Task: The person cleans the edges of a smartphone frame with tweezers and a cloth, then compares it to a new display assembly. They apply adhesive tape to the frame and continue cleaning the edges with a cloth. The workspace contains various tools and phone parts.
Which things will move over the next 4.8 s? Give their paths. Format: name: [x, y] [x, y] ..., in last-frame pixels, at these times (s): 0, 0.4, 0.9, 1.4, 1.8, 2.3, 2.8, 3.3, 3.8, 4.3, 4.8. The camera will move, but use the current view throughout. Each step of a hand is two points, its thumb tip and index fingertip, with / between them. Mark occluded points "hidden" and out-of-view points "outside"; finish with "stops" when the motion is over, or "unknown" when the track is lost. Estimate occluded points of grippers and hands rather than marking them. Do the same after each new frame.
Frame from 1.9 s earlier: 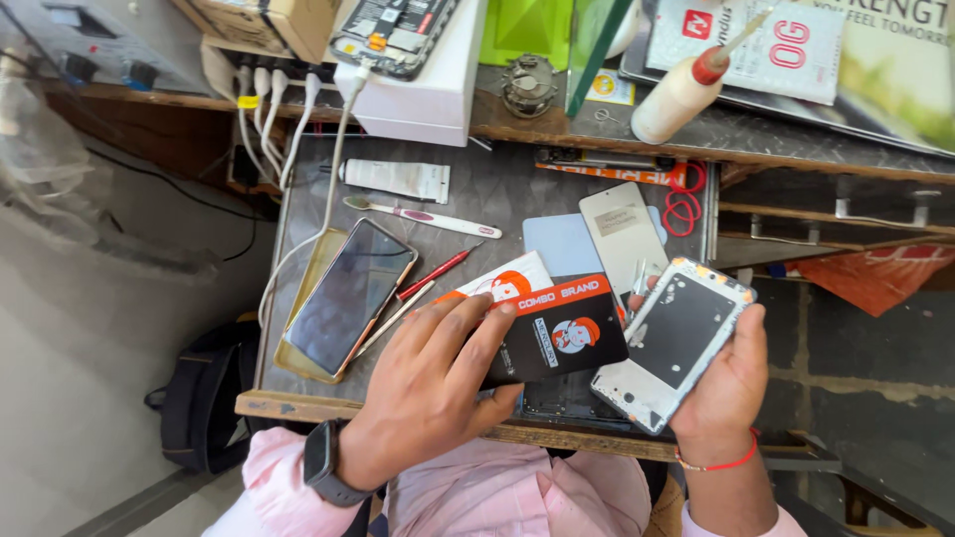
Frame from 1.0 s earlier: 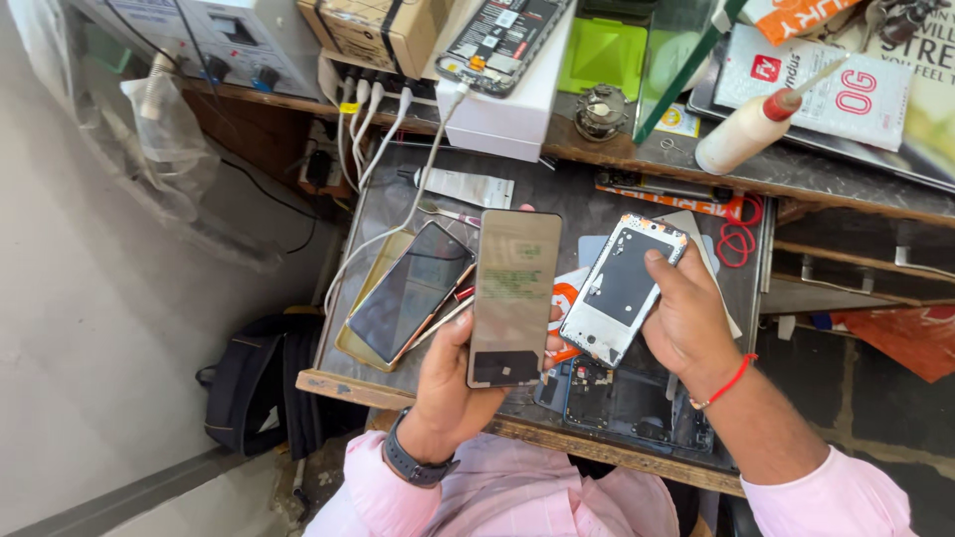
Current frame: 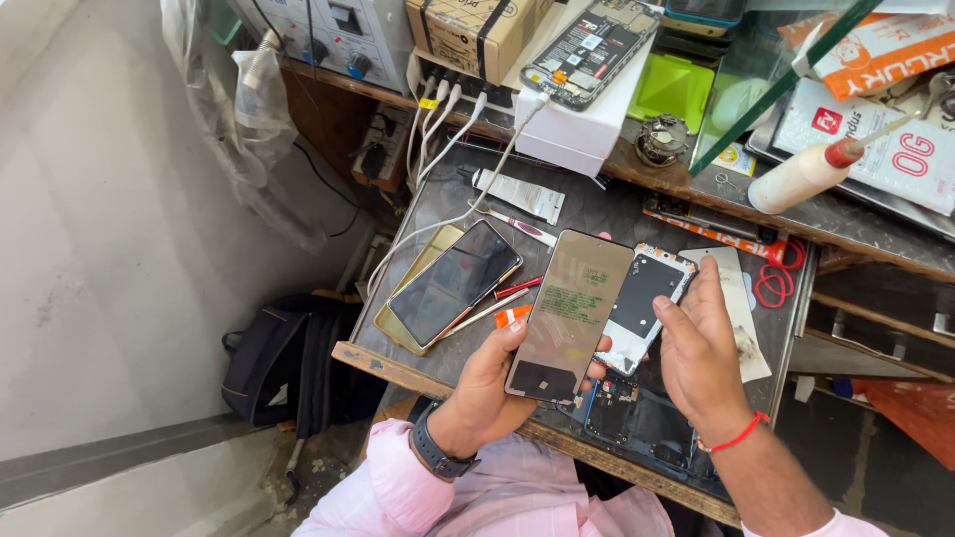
new phone display assembly: [569, 316] [592, 320] [649, 315] [640, 335] [640, 355] [638, 355] [635, 347] [637, 352] [674, 339] [684, 349] [661, 359]
white and black phone frame: [645, 309] [640, 281] stops
left hand: [522, 317]/[587, 313] [546, 313]/[609, 317] [571, 355]/[607, 320] [555, 355]/[583, 312] [558, 384]/[579, 340] [554, 378]/[576, 335] [548, 348]/[577, 326] [576, 354]/[600, 342] [618, 343]/[637, 333] [650, 358]/[652, 347] [617, 288]/[626, 279]
right hand: [661, 305]/[697, 249] [671, 319]/[696, 266] [710, 310]/[721, 278] [681, 361]/[701, 317] [678, 371]/[689, 329] [678, 373]/[694, 329] [681, 367]/[707, 311] [692, 338]/[705, 292] [694, 344]/[694, 308] [695, 341]/[698, 307] [670, 351]/[662, 319]

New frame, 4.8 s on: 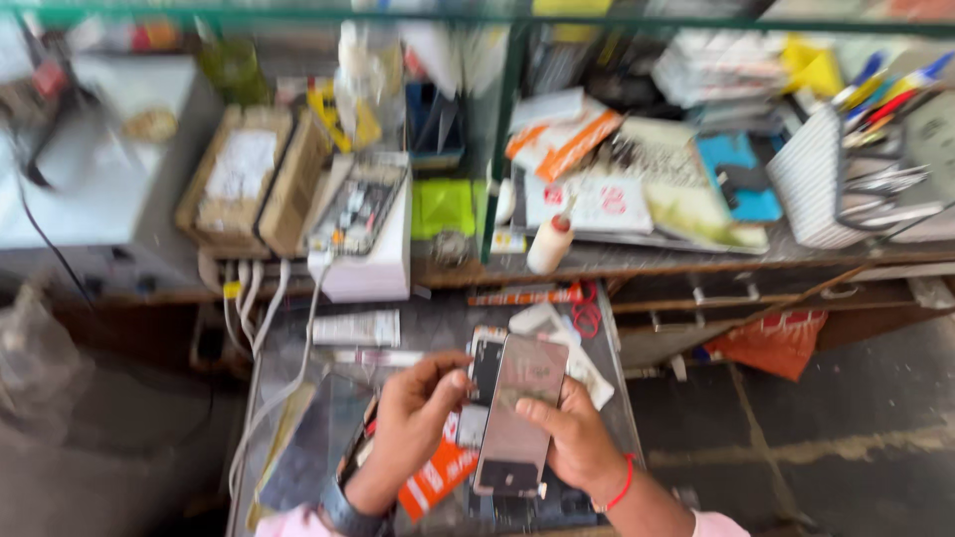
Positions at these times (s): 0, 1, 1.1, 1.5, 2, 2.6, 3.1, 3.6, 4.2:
new phone display assembly: [522, 415] [505, 362] [498, 348] [482, 328] [486, 327] [485, 330] [487, 337] [488, 339] [508, 350]
left hand: [461, 374]/[470, 359] [490, 382]/[498, 374] [481, 369]/[490, 361] [471, 346]/[476, 339] [476, 345]/[480, 338] [473, 349]/[477, 340] [477, 359]/[482, 350] [478, 366]/[484, 355] [492, 382]/[499, 366]
right hand: [524, 406]/[510, 379] [610, 302]/[614, 267] [680, 184]/[722, 159] outside [678, 86]/[734, 42] [681, 94]/[740, 39] outside unknown

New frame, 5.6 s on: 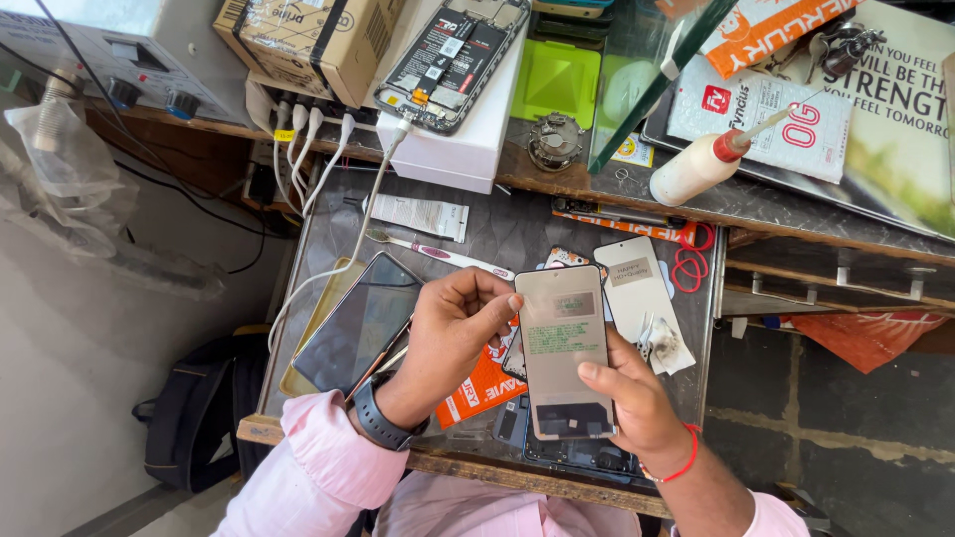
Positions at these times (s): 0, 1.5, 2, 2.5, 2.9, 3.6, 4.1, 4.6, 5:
new phone display assembly: [567, 352] [588, 328] [603, 320] [606, 316] [618, 316] [639, 336] [635, 354] [622, 351] [631, 348]
clear protective film: [564, 346] [578, 323] [592, 350] [544, 371] [494, 259] [486, 281] [487, 286] [513, 265] [527, 265]
left hand: [516, 299]/[517, 302] [554, 338]/[545, 339] [546, 367]/[534, 362] [522, 348]/[517, 346] [456, 284]/[453, 287] [434, 301]/[432, 304] [433, 301]/[432, 307] [464, 299]/[465, 289] [487, 305]/[483, 293]
right hand: [589, 365]/[553, 324] [641, 316]/[568, 312] [662, 311]/[579, 293] [663, 305]/[576, 296] [679, 311]/[590, 288] [747, 356]/[617, 275] [728, 380]/[589, 310] [668, 388]/[581, 307] [677, 387]/[602, 291]

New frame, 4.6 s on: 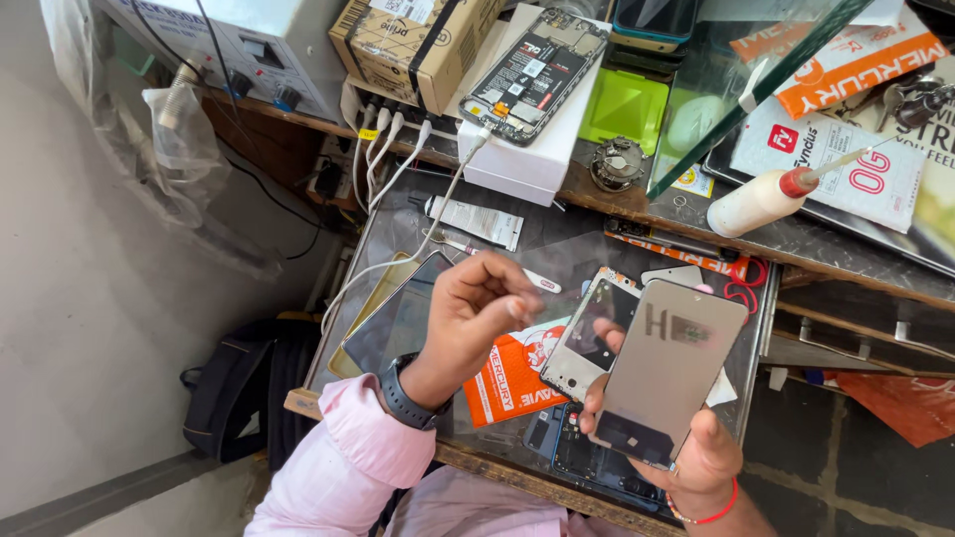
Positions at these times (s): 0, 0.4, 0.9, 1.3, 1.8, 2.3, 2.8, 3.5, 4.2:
new phone display assembly: [667, 373] [677, 371] [728, 359] [763, 361] [765, 361] [747, 362] [713, 358] [627, 349] [518, 350]
white and black phone frame: [592, 334] [592, 334] [592, 334] [600, 331] [627, 340] stops
orange and white display packet: [515, 373] [515, 373] [515, 373] [515, 373] [546, 376] [510, 367] [521, 373] [517, 365] [503, 369]
clear protective film: [567, 276] [580, 277] [550, 260] [563, 270] stops
left hand: [519, 299]/[520, 290] [539, 309]/[536, 297] [520, 272]/[519, 254] [561, 320]/[565, 303] [570, 344]/[589, 317] [513, 338]/[517, 293] [545, 335]/[552, 319] [521, 322]/[538, 312] [518, 325]/[535, 281]
right hand: [714, 415]/[628, 327] [723, 415]/[652, 313] [753, 406]/[693, 304] [787, 416]/[721, 310] [790, 417]/[718, 314] [769, 401]/[700, 311] [731, 373]/[673, 309] [622, 370]/[621, 324] [620, 362]/[621, 307]

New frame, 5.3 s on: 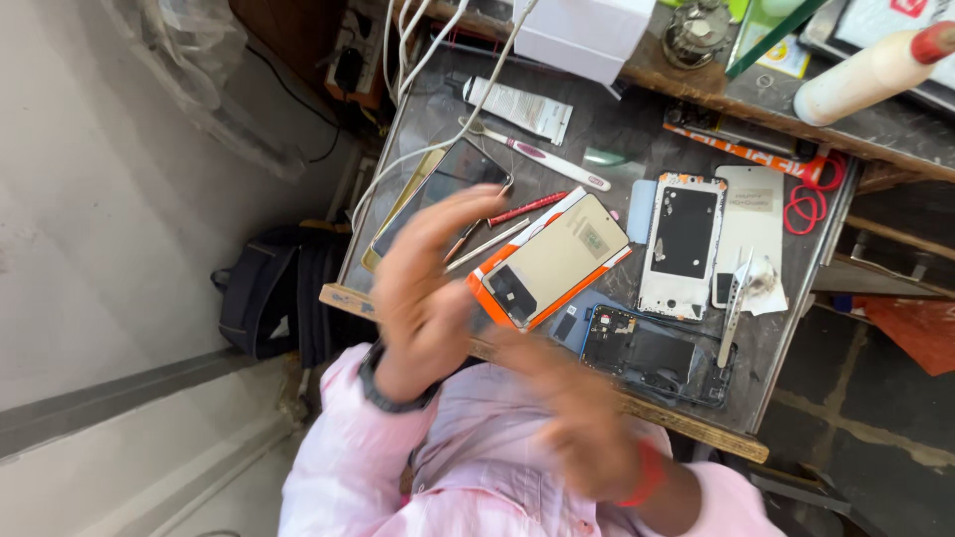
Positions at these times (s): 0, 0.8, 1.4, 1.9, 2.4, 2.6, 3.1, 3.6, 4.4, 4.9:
orange and white display packet: [548, 265] [548, 265] [548, 265] [548, 265] [548, 265] [548, 265] [555, 278] [560, 272] [556, 217] [595, 221]
left hand: [467, 284]/[476, 210] [251, 463]/[238, 380] [404, 534]/[354, 396] [409, 376]/[411, 346] [484, 329]/[492, 340] [463, 309]/[472, 312] [507, 350]/[514, 277] [497, 325]/[527, 264] [517, 261]/[511, 229] [551, 279]/[546, 250]
right hand: [562, 426]/[526, 345] [280, 527]/[242, 392] outside/[377, 408] [500, 500]/[467, 435] [755, 387]/[745, 375] [852, 354]/[854, 336] [786, 360]/[800, 336] [782, 360]/[798, 335] [920, 366]/[954, 345] [864, 352]/[890, 362]

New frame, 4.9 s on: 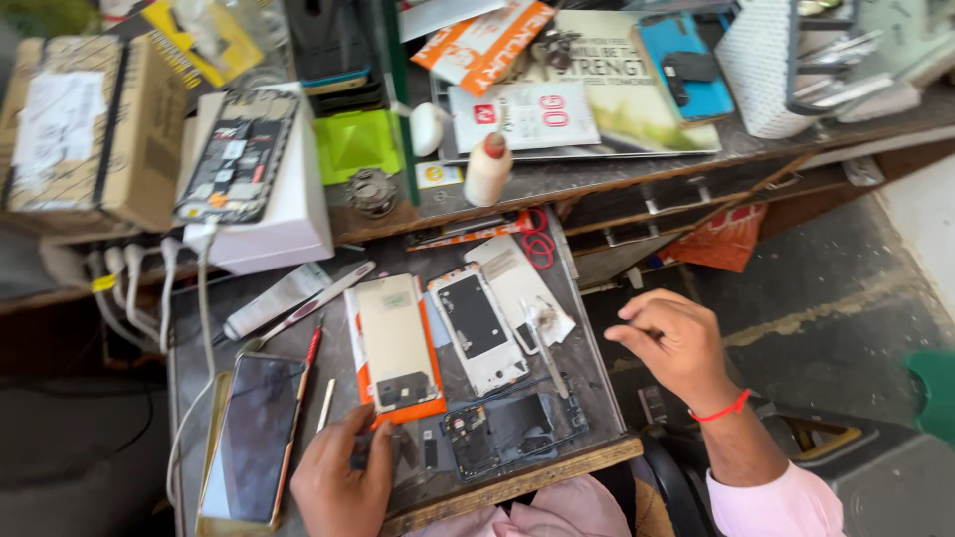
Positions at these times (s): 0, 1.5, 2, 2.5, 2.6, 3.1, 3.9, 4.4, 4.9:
roll of cream adhesive tape: hidden [479, 77] [536, 74] [644, 268] [588, 334] [475, 401] [431, 477] stops
metal tweezers: [545, 351] [545, 351] [545, 351] [545, 351] [545, 351] [545, 351] [545, 351] [556, 319] [542, 296]
small stained white cloth: [549, 319] [549, 319] [549, 319] [549, 319] [549, 319] [549, 319] [548, 326] [557, 316] [551, 295]
left hand: [386, 425]/[367, 405] [377, 432]/[360, 415] [372, 439]/[356, 423] [373, 443]/[358, 428] [412, 448]/[392, 424] [483, 450]/[476, 414] [381, 479]/[405, 468] stops
right hand: [615, 325]/[631, 322] [494, 88]/[496, 70] [565, 81]/[560, 73] [682, 284]/[693, 284] [591, 389]/[604, 384] [508, 452]/[508, 417] [538, 379]/[530, 334] [557, 332]/[550, 301] [547, 310]/[540, 275]

